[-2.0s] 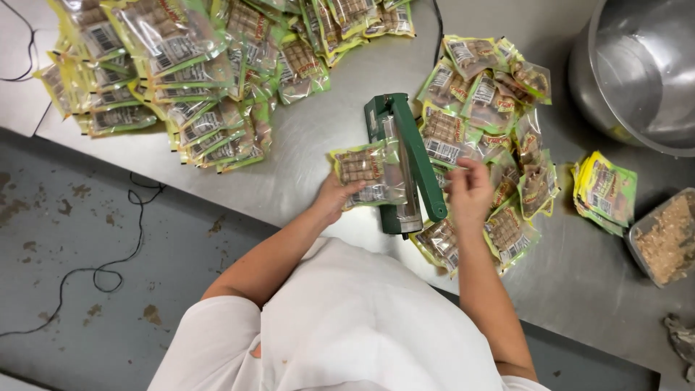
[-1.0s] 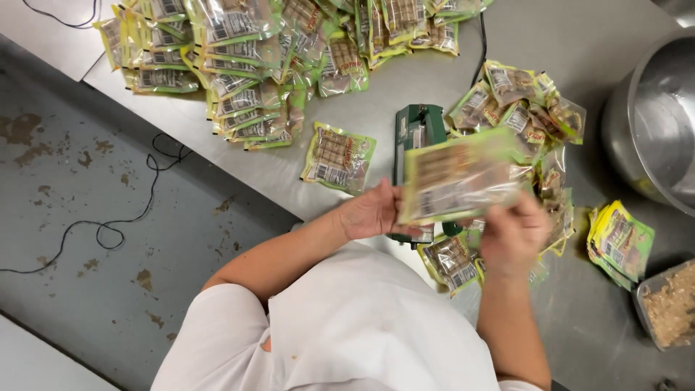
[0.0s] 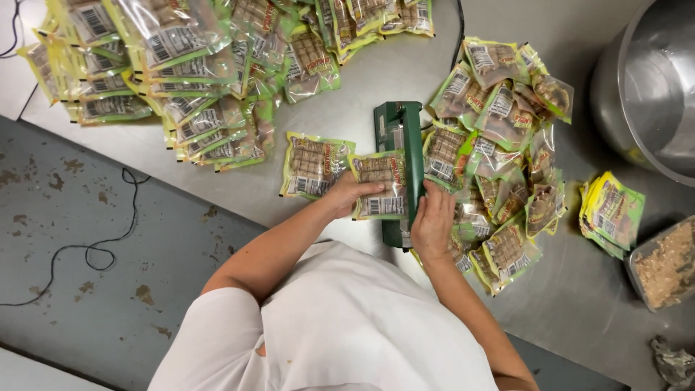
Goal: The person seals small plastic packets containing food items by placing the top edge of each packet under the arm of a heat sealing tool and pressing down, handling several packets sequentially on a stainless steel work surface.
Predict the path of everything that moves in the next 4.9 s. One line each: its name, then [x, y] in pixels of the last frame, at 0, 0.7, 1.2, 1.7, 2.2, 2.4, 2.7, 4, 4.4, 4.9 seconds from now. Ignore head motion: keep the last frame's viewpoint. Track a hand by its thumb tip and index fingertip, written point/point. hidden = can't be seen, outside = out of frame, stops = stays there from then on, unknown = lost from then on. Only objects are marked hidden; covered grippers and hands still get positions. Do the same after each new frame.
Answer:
yellow-green snack packet: [316, 166] [316, 166] [316, 166] [322, 179] [318, 88] hidden hidden hidden hidden hidden
yellow-green snack packet: [380, 185] [381, 182] [373, 185] [319, 165] [316, 73] [306, 41] [306, 35] [305, 41] stops
yellow-green snack packet: hidden hidden hidden hidden hidden hidden [486, 184] [422, 246] [371, 195] [378, 184]
left hand: [387, 190]/[385, 177] [389, 190]/[385, 178] [375, 194]/[363, 174] [323, 180]/[281, 154] [319, 86]/[272, 59] [321, 71]/[307, 23] [321, 80]/[318, 28] [358, 227]/[414, 211] [367, 205]/[368, 187] [385, 192]/[386, 177]
right hand: [425, 199]/[424, 182] [424, 196]/[424, 179] [442, 194]/[448, 178] [470, 207]/[472, 200] [469, 210]/[470, 203] [465, 210]/[466, 203] [488, 183]/[489, 181] [470, 205]/[488, 199] [426, 191]/[438, 171] [430, 194]/[428, 183]

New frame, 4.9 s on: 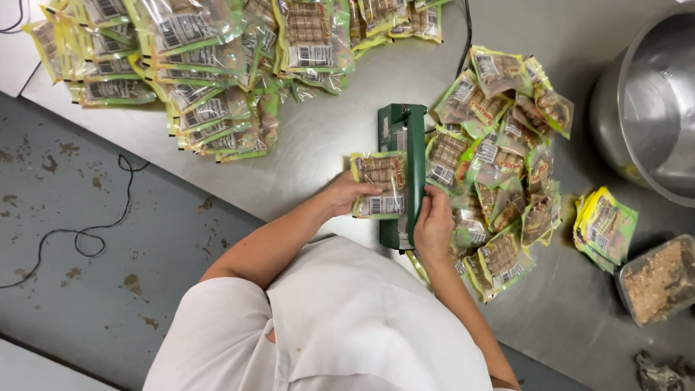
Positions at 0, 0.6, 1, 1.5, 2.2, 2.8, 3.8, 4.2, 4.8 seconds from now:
green heat sealer: [406, 176] [410, 158] [412, 159] [433, 177] [433, 177] [433, 177] [414, 176] [413, 170] [414, 182]
yellow-green snack packet: [379, 185] [378, 184] [378, 183] [372, 186] [324, 180] [314, 184] stops
yellow-green snack packet: [553, 112] [553, 112] [553, 112] [553, 112] [537, 102] [429, 216] [387, 186] stops
left hand: [386, 193]/[387, 178] [383, 192]/[384, 176] [384, 190]/[384, 177] [368, 191]/[362, 175] [344, 195]/[342, 175] [359, 178]/[405, 216] [392, 199]/[386, 189] stops
right hand: [430, 197]/[429, 186] [428, 194]/[428, 176] [428, 194]/[427, 177] [460, 186]/[470, 170] [550, 127]/[559, 127] [481, 206]/[484, 207] [432, 204]/[426, 193] stops

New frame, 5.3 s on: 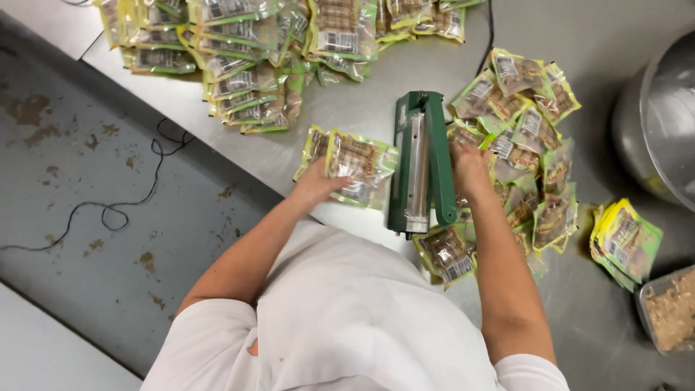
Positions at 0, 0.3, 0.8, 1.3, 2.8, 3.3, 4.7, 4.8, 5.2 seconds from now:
yellow-green snack packet: [318, 154] [318, 154] [318, 154] [318, 154] [318, 154] [318, 154] [336, 167] [340, 172] [336, 66]
yellow-green snack packet: [359, 168] [339, 162] [324, 156] [324, 156] [324, 156] [324, 156] [339, 163] [343, 168] [337, 62]
yellow-green snack packet: [474, 172] [488, 194] [417, 148] [403, 175] [394, 167] [356, 171] [335, 156] [339, 162] [325, 48]
left hand: [349, 181]/[337, 167] [333, 185]/[307, 135] [397, 162]/[399, 153] [397, 182]/[397, 167] [395, 176]/[392, 167] [345, 178]/[348, 164] [332, 165]/[312, 149] [338, 175]/[324, 156] [333, 79]/[302, 55]
right hand: [451, 161]/[451, 149] [501, 172]/[498, 167] [454, 169]/[461, 164] [438, 166]/[442, 152] [439, 179]/[435, 162] [388, 181]/[399, 174] [362, 170]/[363, 173] [357, 170]/[364, 169] [383, 116]/[387, 100]

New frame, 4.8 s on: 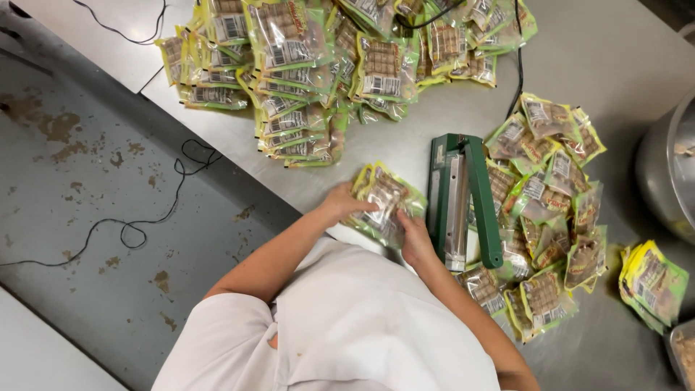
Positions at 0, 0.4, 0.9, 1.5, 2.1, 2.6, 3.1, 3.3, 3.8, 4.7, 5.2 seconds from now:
yellow-green snack packet: [380, 209] [390, 115] hidden hidden hidden hidden hidden hidden hidden hidden hidden
yellow-green snack packet: [383, 205] [392, 112] hidden hidden hidden hidden hidden hidden hidden hidden hidden
yellow-green snack packet: [387, 203] [395, 108] [365, 15] [363, 36] stops
yellow-green snack packet: hidden hidden hidden [532, 206] [504, 189] [438, 225] [430, 211] [432, 210] [429, 210] [394, 177] [388, 172]
yellow-green snack packet: hidden hidden hidden hidden hidden hidden hidden hidden hidden [514, 231] [568, 223]
left hand: [382, 213]/[365, 193] [391, 130]/[356, 103] [376, 89]/[377, 30] [400, 190]/[404, 171] [464, 220]/[465, 200] [437, 230]/[436, 215] [442, 218]/[435, 205] [443, 216]/[439, 203] [441, 219]/[438, 203] [391, 186]/[369, 157] [454, 243]/[461, 236]
right hand: [397, 207]/[401, 205] [435, 164]/[436, 148] [447, 246]/[436, 237] [498, 219]/[506, 216] [571, 210]/[573, 212] [489, 219]/[498, 201] [481, 229]/[477, 211] [482, 227]/[478, 208] [482, 227]/[477, 207] [502, 231]/[506, 244] [586, 219]/[609, 225]

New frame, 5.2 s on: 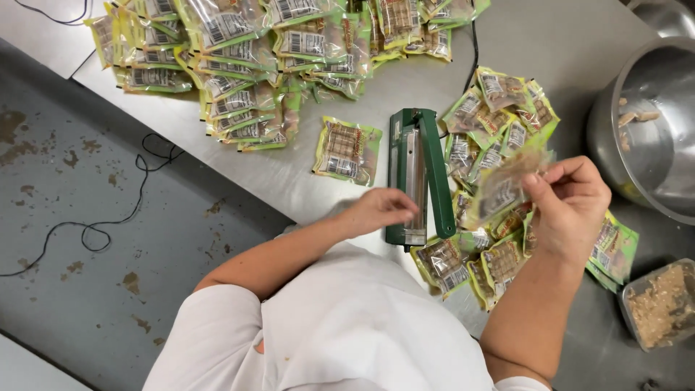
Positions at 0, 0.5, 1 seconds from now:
yellow-green snack packet: [508, 182] [381, 183] [392, 177]
left hand: [407, 213]/[415, 206] [376, 195]/[377, 186] [396, 190]/[391, 180]
right hand: [524, 177]/[545, 181] [428, 200]/[450, 175] [436, 193]/[435, 180]

